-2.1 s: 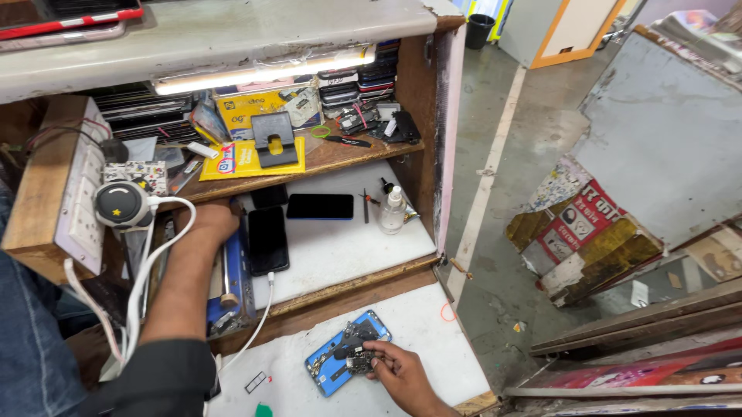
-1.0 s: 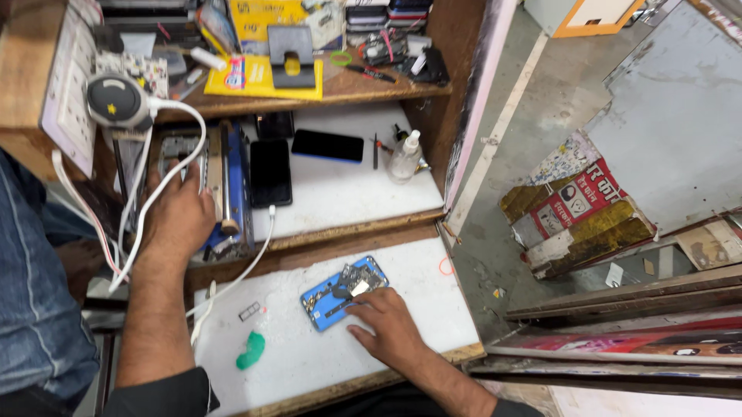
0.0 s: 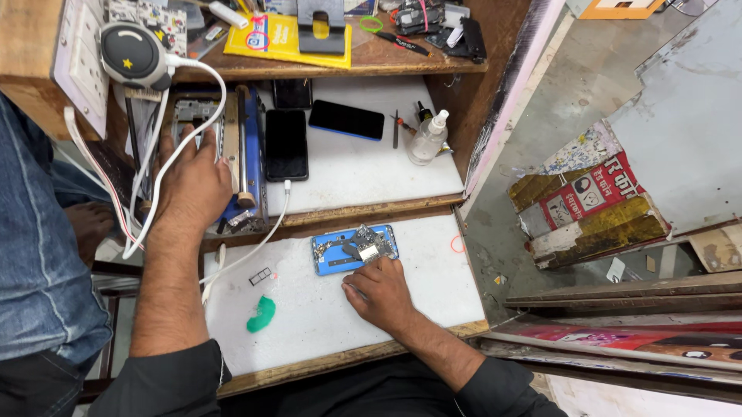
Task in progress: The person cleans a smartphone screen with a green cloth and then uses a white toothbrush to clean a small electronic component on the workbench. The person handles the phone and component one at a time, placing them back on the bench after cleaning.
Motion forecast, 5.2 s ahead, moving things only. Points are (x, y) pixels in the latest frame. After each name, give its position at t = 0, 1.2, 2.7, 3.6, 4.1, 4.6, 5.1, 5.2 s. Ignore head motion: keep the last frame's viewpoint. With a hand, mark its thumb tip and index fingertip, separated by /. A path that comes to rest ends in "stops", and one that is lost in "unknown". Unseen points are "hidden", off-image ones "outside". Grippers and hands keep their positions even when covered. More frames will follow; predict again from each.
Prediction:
right hand: (347, 288)/(348, 284) (370, 274)/(368, 272) (370, 270)/(366, 268) (321, 157)/(316, 117) (321, 158)/(315, 120) (339, 148)/(333, 133) (382, 181)/(376, 181) (397, 188)/(389, 185)

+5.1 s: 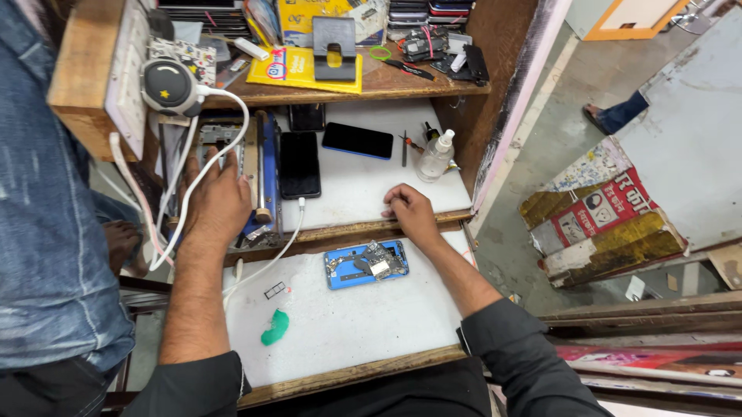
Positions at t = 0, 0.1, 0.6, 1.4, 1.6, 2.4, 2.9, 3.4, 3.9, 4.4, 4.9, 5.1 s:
black phone screen with metal frame: (220, 141) (218, 144) (220, 145) (222, 145) (221, 143) (221, 145) (224, 145) (222, 144) (222, 147) (221, 150) (227, 161) (295, 183)
left hand: (244, 179)/(231, 151) (244, 181)/(231, 152) (243, 182)/(230, 155) (243, 182)/(232, 155) (242, 180)/(231, 154) (243, 182)/(231, 156) (246, 182)/(235, 151) (246, 182)/(233, 155) (244, 181)/(233, 154) (248, 184)/(232, 157) (224, 190)/(221, 169) (263, 218)/(272, 202)
right hand: (392, 200)/(386, 200) (406, 207)/(399, 204) (409, 213)/(401, 208) (329, 207)/(312, 185) (329, 206)/(311, 184) (349, 201)/(341, 194) (387, 225)/(378, 219) (390, 232)/(382, 225) (390, 232)/(381, 226) (391, 232)/(381, 227) (395, 228)/(387, 223) (404, 231)/(395, 220)

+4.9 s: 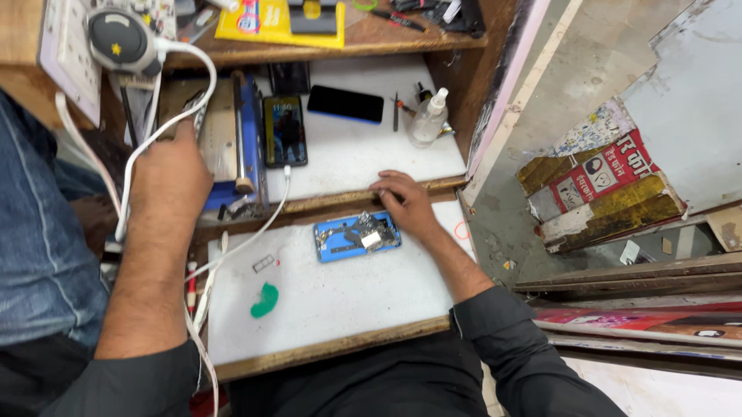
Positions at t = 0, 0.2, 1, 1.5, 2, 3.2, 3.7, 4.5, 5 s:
black phone screen with metal frame: (195, 116) (270, 139) (374, 260) (370, 264) (364, 258) (369, 267) stops
green plastic pry tool: (267, 300) (267, 300) (270, 287) (272, 289) (387, 279) (342, 255) stops
left hand: (194, 148)/(190, 125) (236, 178)/(245, 161) (272, 291)/(255, 273) (276, 299)/(258, 271) (390, 293)/(397, 287) (351, 253)/(348, 245) stops
right hand: (383, 191)/(374, 186) (391, 193)/(381, 182) (395, 220)/(366, 225) (382, 234)/(363, 232) (376, 242)/(354, 242) (378, 242)/(361, 236) stops

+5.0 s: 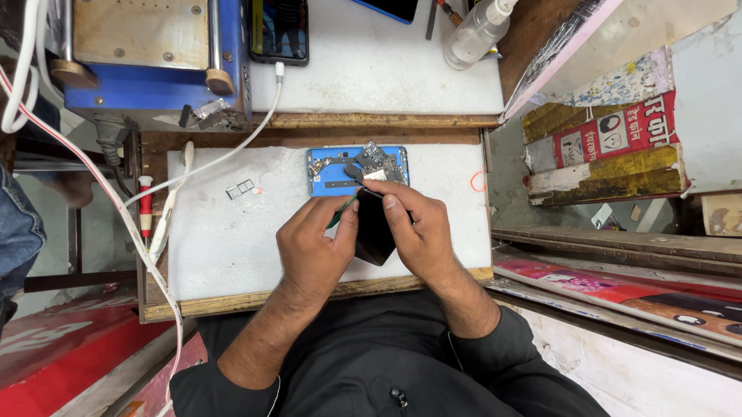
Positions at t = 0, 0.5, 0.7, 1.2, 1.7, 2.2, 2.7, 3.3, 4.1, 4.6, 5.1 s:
black phone screen with metal frame: (373, 227) (374, 230) (374, 229) (379, 227) (378, 223) (381, 220) (379, 215) (384, 218) (380, 213) (383, 213) (375, 217)
green plastic pry tool: (341, 211) (344, 213) (345, 212) (348, 228) (347, 227) (353, 212) (339, 239) (359, 191) (343, 227) (357, 199) (332, 241)
left hand: (354, 204)/(352, 193) (354, 203)/(352, 193) (351, 208)/(351, 198) (350, 229)/(348, 222) (348, 225)/(346, 217) (352, 213)/(350, 205) (342, 242)/(338, 236) (358, 191)/(358, 187) (349, 222)/(346, 217) (355, 204)/(355, 198) (333, 238)/(331, 233)
right hand: (388, 197)/(370, 182) (388, 198)/(370, 181) (388, 198)/(369, 184) (399, 191)/(376, 182) (394, 187)/(369, 180) (402, 180)/(375, 178) (414, 171)/(385, 179) (412, 172)/(382, 182) (417, 166)/(383, 177) stops

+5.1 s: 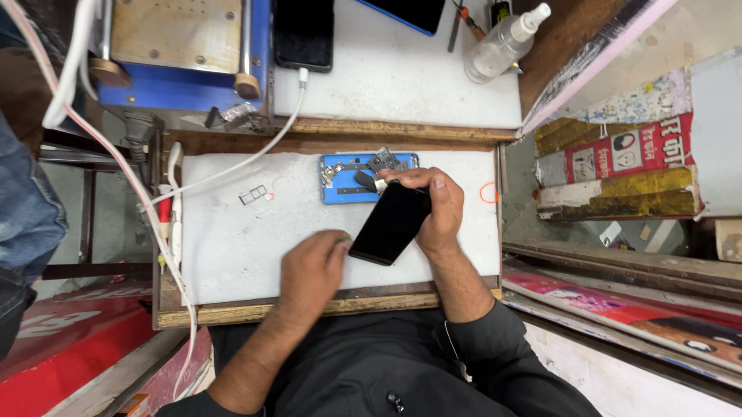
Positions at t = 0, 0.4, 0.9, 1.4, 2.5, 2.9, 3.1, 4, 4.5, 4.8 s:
green plastic pry tool: (345, 244) (322, 247) (340, 240) (341, 240) (333, 239) (335, 233) (340, 231) (342, 224) (346, 232) (344, 232)
left hand: (347, 242)/(345, 237) (334, 244)/(329, 237) (352, 239)/(345, 239) (353, 237)/(348, 233) (338, 238)/(335, 235) (344, 235)/(343, 226) (348, 235)/(347, 226) (348, 231)/(342, 227) (349, 240)/(343, 239) (349, 240)/(340, 243)

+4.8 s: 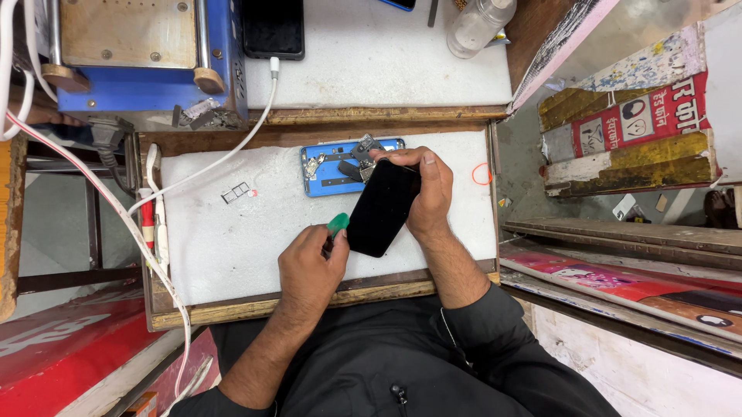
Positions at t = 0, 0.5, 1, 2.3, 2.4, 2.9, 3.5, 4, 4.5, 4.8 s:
green plastic pry tool: (336, 225) (341, 239) (346, 232) (348, 207) (351, 202) (363, 177) (372, 172) (338, 226) stops
left hand: (341, 233)/(333, 236) (344, 235)/(337, 237) (346, 236)/(339, 237) (351, 211)/(345, 216) (352, 207)/(347, 212) (364, 184)/(360, 187) (374, 176)/(372, 177) (343, 228)/(334, 230) (338, 238)/(329, 232) (336, 234)/(331, 232)
right hand: (429, 155)/(394, 162) (432, 153)/(395, 159) (430, 152)/(394, 159) (428, 150)/(393, 159) (428, 152)/(394, 160) (433, 152)/(392, 159) (438, 164)/(396, 165) (437, 170)/(391, 168) (431, 171)/(389, 172) (414, 165)/(380, 173)

